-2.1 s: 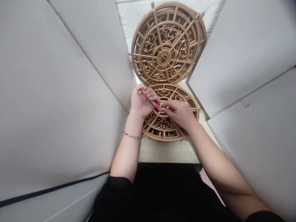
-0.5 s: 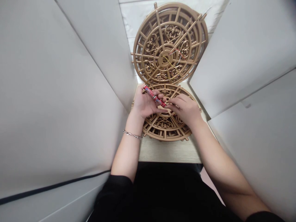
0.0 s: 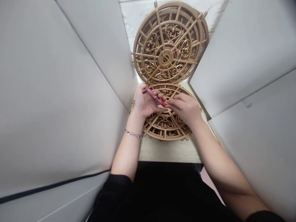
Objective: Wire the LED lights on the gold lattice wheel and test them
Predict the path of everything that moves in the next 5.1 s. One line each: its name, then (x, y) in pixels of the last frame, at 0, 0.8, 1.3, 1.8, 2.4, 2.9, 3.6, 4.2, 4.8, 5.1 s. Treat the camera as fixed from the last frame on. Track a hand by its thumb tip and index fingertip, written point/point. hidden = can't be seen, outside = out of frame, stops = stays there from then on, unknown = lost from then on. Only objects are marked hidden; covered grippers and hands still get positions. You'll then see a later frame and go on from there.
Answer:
red patterned batteries joined end to end: (155, 97) (152, 95) (154, 96) (154, 97) (153, 95) (153, 90) (146, 89) stops
left hand: (148, 84)/(153, 94) (145, 84)/(148, 91) (146, 83)/(149, 92) (147, 83)/(151, 93) (144, 81)/(152, 91) (143, 77)/(153, 85) (134, 79)/(143, 84) (135, 82)/(143, 85) (135, 82)/(142, 85) (138, 81)/(145, 84)
right hand: (167, 105)/(166, 104) (173, 99)/(173, 106) (164, 107)/(163, 107) (165, 108)/(163, 108) (163, 104)/(166, 106) (165, 97)/(167, 99) (225, 68)/(186, 93) (176, 86)/(172, 87) (168, 93)/(165, 98) (161, 98)/(160, 101)

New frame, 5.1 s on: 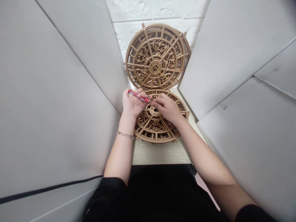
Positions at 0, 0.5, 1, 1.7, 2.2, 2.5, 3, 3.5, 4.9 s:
left hand: (130, 88)/(136, 91) (131, 89)/(137, 91) (134, 88)/(141, 91) (134, 87)/(143, 91) (135, 87)/(146, 92) (134, 87)/(145, 92) (134, 87)/(144, 92) (135, 87)/(144, 92) (129, 88)/(137, 91)
right hand: (151, 104)/(151, 106) (151, 105)/(153, 107) (150, 106)/(155, 108) (152, 106)/(155, 106) (154, 106)/(158, 105) (154, 106)/(155, 106) (154, 106)/(155, 107) (155, 106)/(157, 106) (165, 115)/(158, 114)

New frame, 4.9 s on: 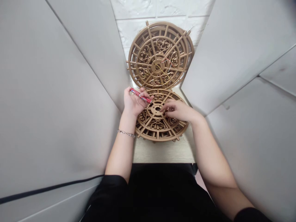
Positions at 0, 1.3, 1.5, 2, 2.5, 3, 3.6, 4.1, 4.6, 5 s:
left hand: (131, 87)/(140, 89) (135, 87)/(143, 90) (137, 87)/(144, 90) (137, 86)/(146, 89) (137, 87)/(147, 90) (136, 87)/(146, 90) (137, 87)/(147, 90) (137, 87)/(147, 90) (138, 86)/(149, 91) (139, 87)/(150, 91)
right hand: (167, 114)/(160, 113) (155, 107)/(156, 108) (155, 106)/(156, 108) (156, 104)/(156, 106) (158, 102)/(158, 103) (155, 106)/(156, 107) (154, 107)/(156, 108) (156, 106)/(156, 107) stops

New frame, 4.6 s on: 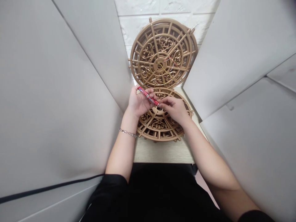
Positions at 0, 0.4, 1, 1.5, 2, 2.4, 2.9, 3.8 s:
right hand: (158, 106)/(158, 104) (159, 105)/(159, 105) (159, 105)/(159, 105) (175, 90)/(175, 94) (176, 105)/(176, 120) (170, 118)/(164, 119) (170, 114)/(166, 114) (167, 110)/(171, 114)

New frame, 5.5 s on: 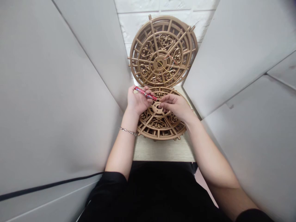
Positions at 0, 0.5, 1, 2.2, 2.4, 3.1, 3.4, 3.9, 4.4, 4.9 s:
left hand: (137, 84)/(145, 88) (139, 84)/(146, 88) (141, 84)/(146, 88) (142, 85)/(150, 88) stops
right hand: (159, 106)/(159, 102) (160, 101)/(161, 102) (159, 101)/(162, 103) (161, 100)/(161, 100) stops

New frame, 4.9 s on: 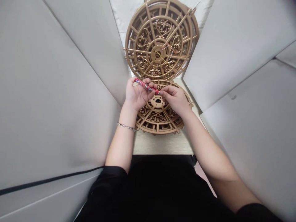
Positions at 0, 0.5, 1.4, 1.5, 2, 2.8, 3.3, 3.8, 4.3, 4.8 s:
right hand: (159, 92)/(160, 95) (159, 93)/(159, 95) (154, 100)/(155, 101) (155, 100)/(155, 101) (158, 94)/(161, 97) (156, 100)/(157, 101) (157, 98)/(155, 95) (156, 99)/(153, 98) (158, 98)/(154, 96) (158, 98)/(155, 96)

